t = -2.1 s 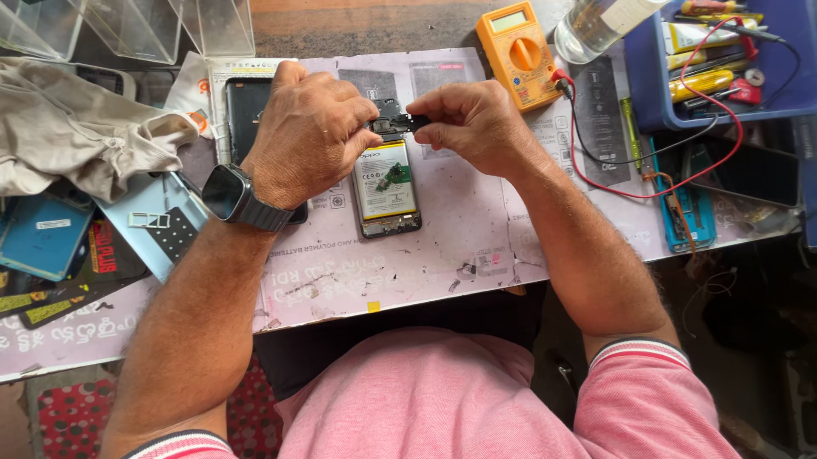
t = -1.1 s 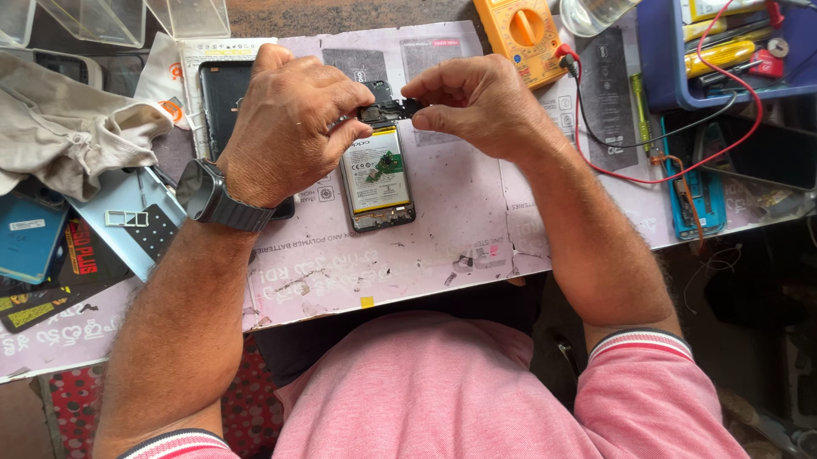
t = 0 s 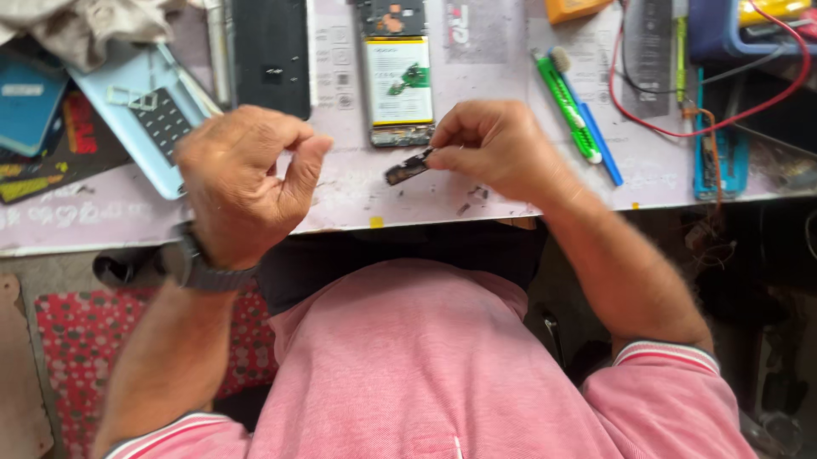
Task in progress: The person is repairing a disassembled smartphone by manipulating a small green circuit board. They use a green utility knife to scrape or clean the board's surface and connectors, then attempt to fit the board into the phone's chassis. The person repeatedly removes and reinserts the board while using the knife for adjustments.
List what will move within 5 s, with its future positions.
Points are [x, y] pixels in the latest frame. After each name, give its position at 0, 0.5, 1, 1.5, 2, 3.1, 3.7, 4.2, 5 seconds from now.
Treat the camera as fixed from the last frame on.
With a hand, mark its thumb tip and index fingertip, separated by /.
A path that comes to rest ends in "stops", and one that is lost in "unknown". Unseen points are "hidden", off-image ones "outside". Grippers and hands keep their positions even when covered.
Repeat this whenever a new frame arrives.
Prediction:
small green circuit board: [407, 80] [407, 80] [410, 90] [397, 103] [399, 89] [392, 128] [393, 131] [396, 134] [414, 127]
small black plastic speaker module: [408, 168] [358, 159] stops
left hand: [336, 135]/[308, 137] [347, 118]/[328, 125] [355, 135]/[347, 115] [395, 113]/[396, 95] [408, 69]/[415, 52] [399, 78]/[401, 65] [395, 86]/[408, 69] [409, 87]/[410, 67] [392, 105]/[400, 95]
right hand: [431, 159]/[431, 145] [444, 74]/[440, 60] [426, 102]/[430, 86] [416, 112]/[412, 99] [427, 81]/[429, 60] [419, 107]/[420, 80] [426, 113]/[427, 89] [431, 122]/[427, 90] [426, 120]/[432, 84]

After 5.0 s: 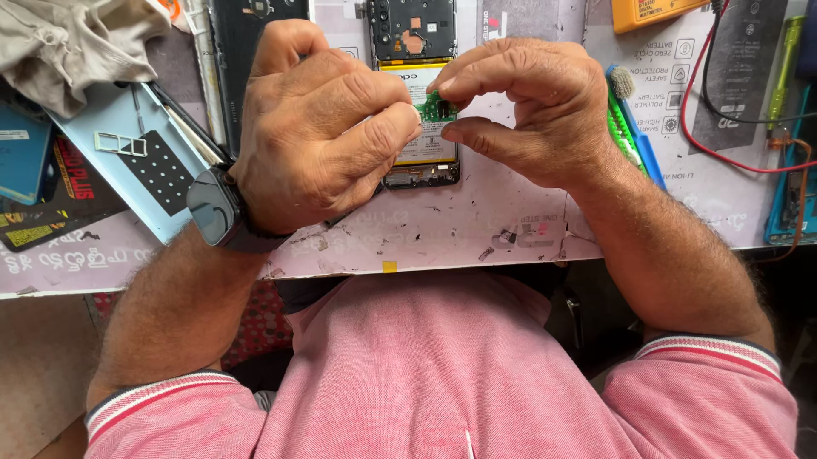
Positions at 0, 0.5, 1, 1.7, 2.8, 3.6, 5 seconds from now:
opened smartphone with exposed battery: [416, 83] [416, 83] [416, 83] [416, 83] [431, 18] [404, 48] outside
small green circuit board: [435, 110] [430, 112] [495, 184] hidden hidden [499, 158] [484, 14]
left hand: [399, 128]/[406, 124] [388, 130]/[400, 124] [349, 119]/[387, 103] [402, 111]/[368, 90] [394, 31]/[399, 40] [401, 73]/[406, 36] [447, 35]/[449, 35]
right hand: [443, 137]/[451, 95] [441, 124]/[450, 102] [503, 179]/[494, 163] [432, 91]/[466, 41] [470, 89]/[490, 19] [504, 168]/[496, 143] [499, 27]/[521, 10]

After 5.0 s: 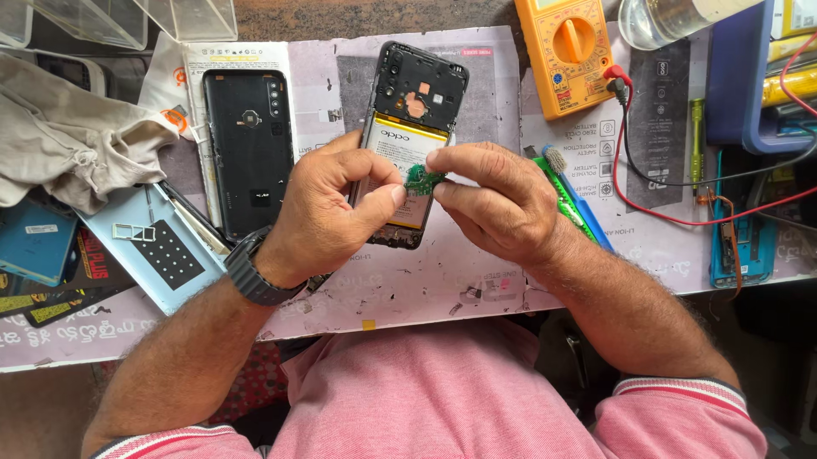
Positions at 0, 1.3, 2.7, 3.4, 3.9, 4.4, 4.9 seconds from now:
opened smartphone with exposed battery: [403, 144] [405, 154] [404, 132] [346, 113] [345, 116] [342, 108] [363, 111]
small green circuit board: [421, 181] [418, 178] [434, 166] [430, 199] [432, 183] [425, 197] [433, 197]
left hand: [396, 193]/[398, 191] [393, 182]/[395, 186] [395, 181]/[395, 145] [382, 173]/[374, 145] [383, 166]/[377, 136] [396, 179]/[382, 135] [400, 191]/[393, 158]
right hand: [434, 188]/[443, 186] [432, 187]/[432, 164] [454, 179]/[446, 156] [441, 214]/[440, 190] [453, 188]/[461, 185] [442, 198]/[449, 199] [446, 196]/[457, 199]

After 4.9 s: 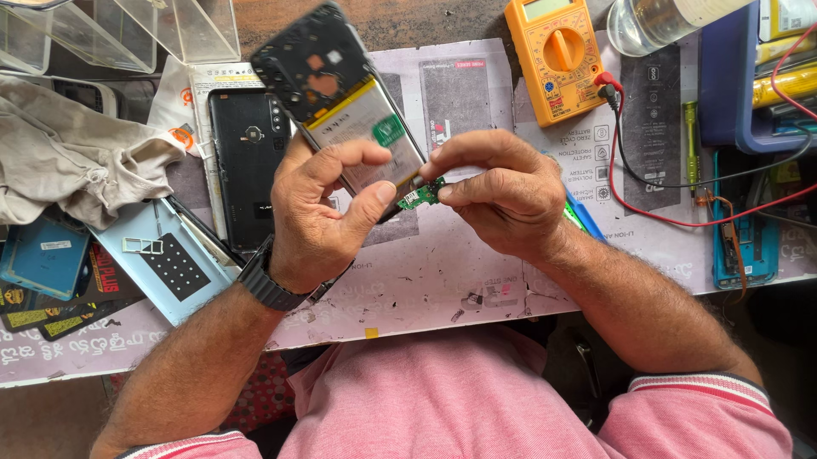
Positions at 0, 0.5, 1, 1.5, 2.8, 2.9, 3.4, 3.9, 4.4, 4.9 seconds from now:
opened smartphone with exposed battery: [347, 111] [376, 149] [336, 117] [306, 100] [312, 105] [313, 104] [333, 103] stops
small green circuit board: [423, 195] [416, 190] [421, 198] [425, 198] [429, 193] [431, 182] [423, 170] stops
left hand: [391, 190]/[383, 158] [391, 190]/[389, 191] [372, 179]/[371, 143] [364, 172]/[345, 125] [375, 176]/[355, 131] [375, 176]/[358, 132] [377, 173]/[368, 130] [380, 173]/[371, 134] [384, 174]/[376, 137] [385, 174]/[377, 136]
right hand: [436, 194]/[445, 196] [428, 195]/[438, 191] [435, 196]/[445, 192] [439, 213]/[443, 192] [441, 204]/[439, 182] [440, 189]/[440, 175] [438, 181]/[439, 155] [435, 176]/[447, 161] [444, 165]/[453, 152] [444, 165]/[449, 152]

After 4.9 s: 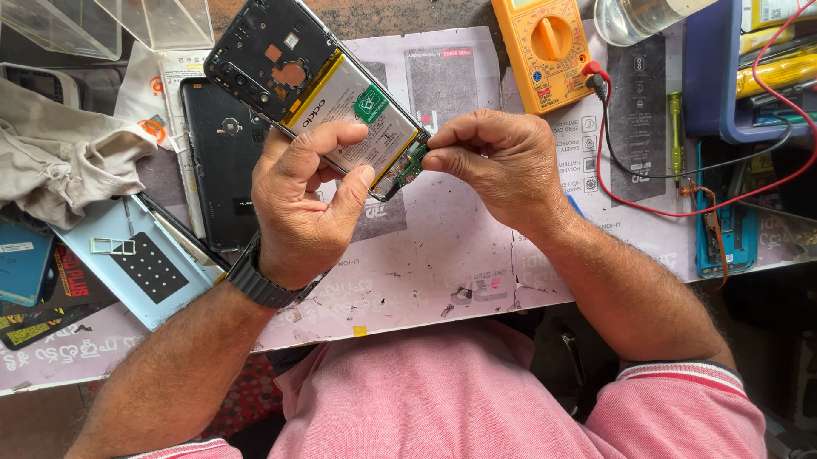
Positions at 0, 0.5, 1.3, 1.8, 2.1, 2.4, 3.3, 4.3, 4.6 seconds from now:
small green circuit board: [410, 163] [408, 162] [419, 165] [423, 139] [422, 144] [423, 144] [414, 172] [412, 158] [411, 158]
left hand: [369, 170]/[360, 131] [367, 169]/[358, 130] [360, 160]/[345, 119] [362, 159]/[346, 115] [360, 159]/[347, 115] [362, 161]/[349, 117] [362, 159]/[345, 113] [366, 159]/[354, 118] [366, 160]/[356, 119]
right hand: [428, 160]/[433, 147] [425, 161]/[434, 147] [436, 171]/[428, 144] [445, 152]/[436, 143] [444, 160]/[434, 150] [447, 159]/[435, 151] [426, 175]/[431, 159] [432, 164]/[434, 152] [427, 165]/[430, 149]

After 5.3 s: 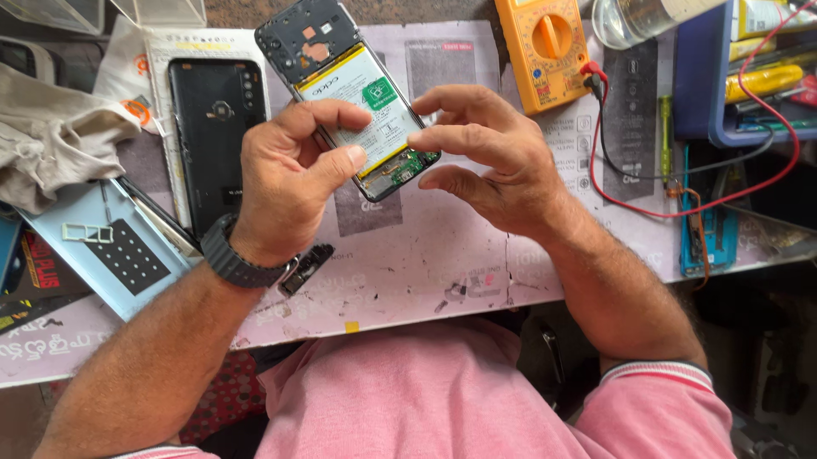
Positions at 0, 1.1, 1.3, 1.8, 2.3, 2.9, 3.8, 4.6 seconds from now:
opened smartphone with exposed battery: [346, 92] [376, 100] [379, 100] [378, 104] [374, 106] [367, 114] stops
small green circuit board: [403, 170] [396, 186] [397, 185] [398, 183] [404, 183] [396, 177] stops
left hand: [360, 156]/[364, 123] [393, 173]/[395, 137] [393, 171]/[402, 141] [397, 175]/[406, 140] [394, 189]/[393, 159] [378, 183]/[384, 152] stops
right hand: [421, 189]/[418, 143] [411, 197]/[406, 183] [407, 194]/[407, 179] [409, 186]/[407, 172] [416, 185]/[406, 163] [423, 175]/[413, 159] [427, 179]/[429, 162] [423, 176]/[423, 159]

